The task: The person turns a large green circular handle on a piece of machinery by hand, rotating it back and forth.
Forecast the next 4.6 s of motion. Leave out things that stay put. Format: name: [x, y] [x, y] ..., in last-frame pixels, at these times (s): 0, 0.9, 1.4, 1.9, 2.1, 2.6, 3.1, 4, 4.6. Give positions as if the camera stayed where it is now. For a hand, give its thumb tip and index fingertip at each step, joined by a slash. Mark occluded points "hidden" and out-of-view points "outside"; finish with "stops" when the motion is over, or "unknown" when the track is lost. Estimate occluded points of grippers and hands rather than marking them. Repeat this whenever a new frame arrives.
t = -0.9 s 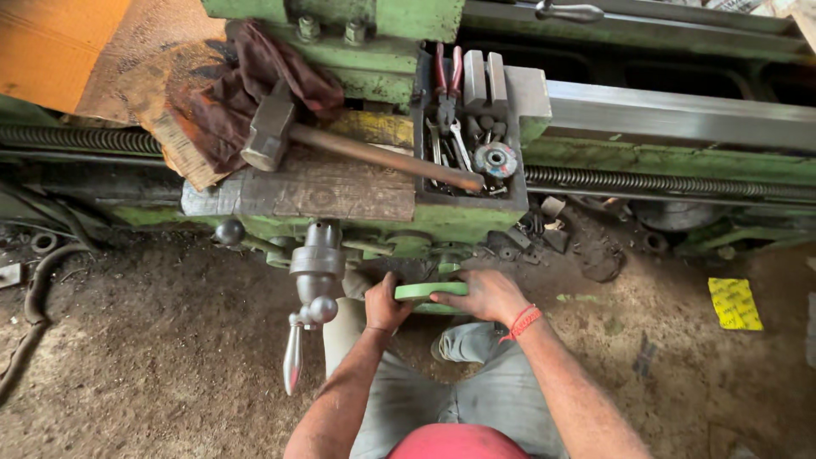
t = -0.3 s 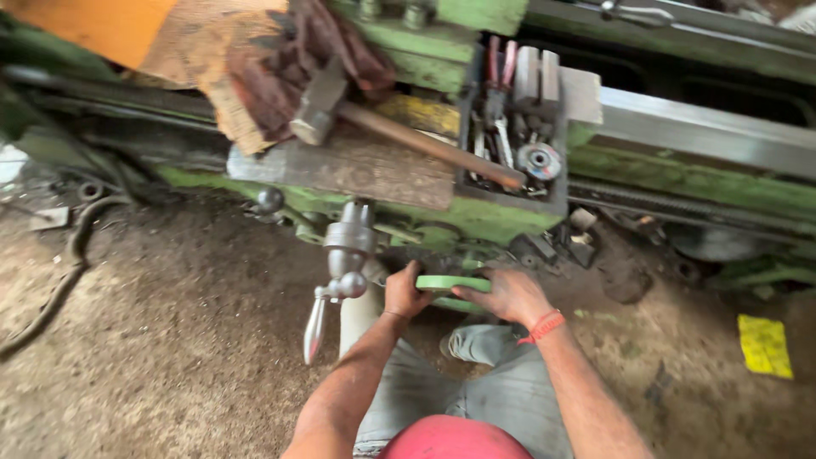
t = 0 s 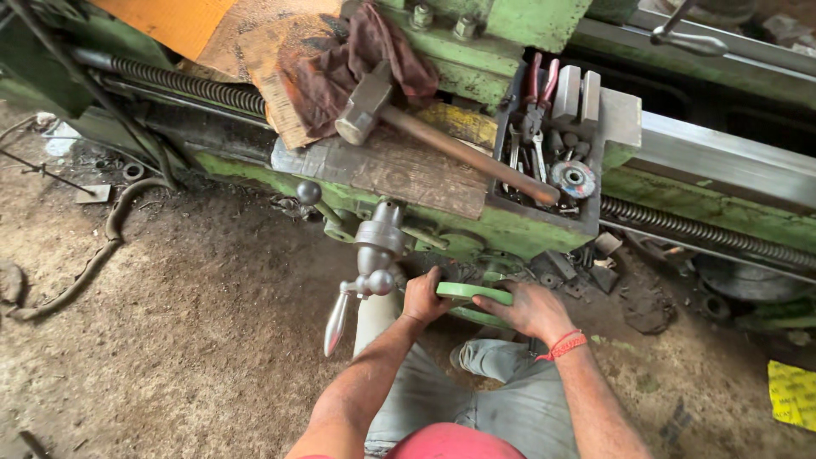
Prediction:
green handwheel: [477, 296] [476, 293] [474, 292] [475, 292] [475, 292] [488, 296] [492, 298] [493, 300] [499, 304]
left hand: [451, 294]/[439, 279] [447, 291]/[439, 277] [448, 290]/[440, 272] [448, 289]/[440, 274] [450, 287]/[441, 272] [446, 292]/[439, 270] [447, 288]/[441, 273] [467, 298]/[466, 280] [473, 296]/[465, 283]
right hand: [476, 303]/[498, 291] [473, 301]/[494, 293] [472, 300]/[496, 291] [472, 299]/[497, 293] [471, 298]/[497, 291] [470, 299]/[496, 294] [469, 298]/[499, 292] [468, 302]/[501, 298] [506, 308]/[519, 310]

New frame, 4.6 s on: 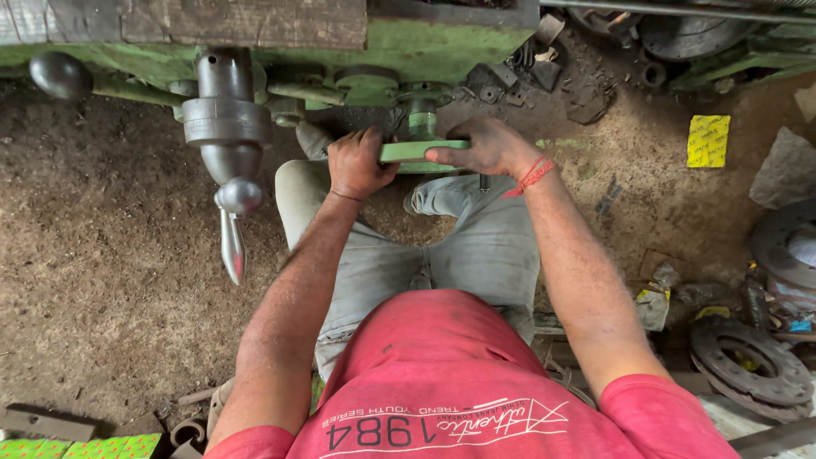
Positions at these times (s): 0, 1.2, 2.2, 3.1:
right hand: [433, 159]/[452, 153] [423, 157]/[452, 155] [419, 156]/[448, 154] [414, 155]/[445, 148]

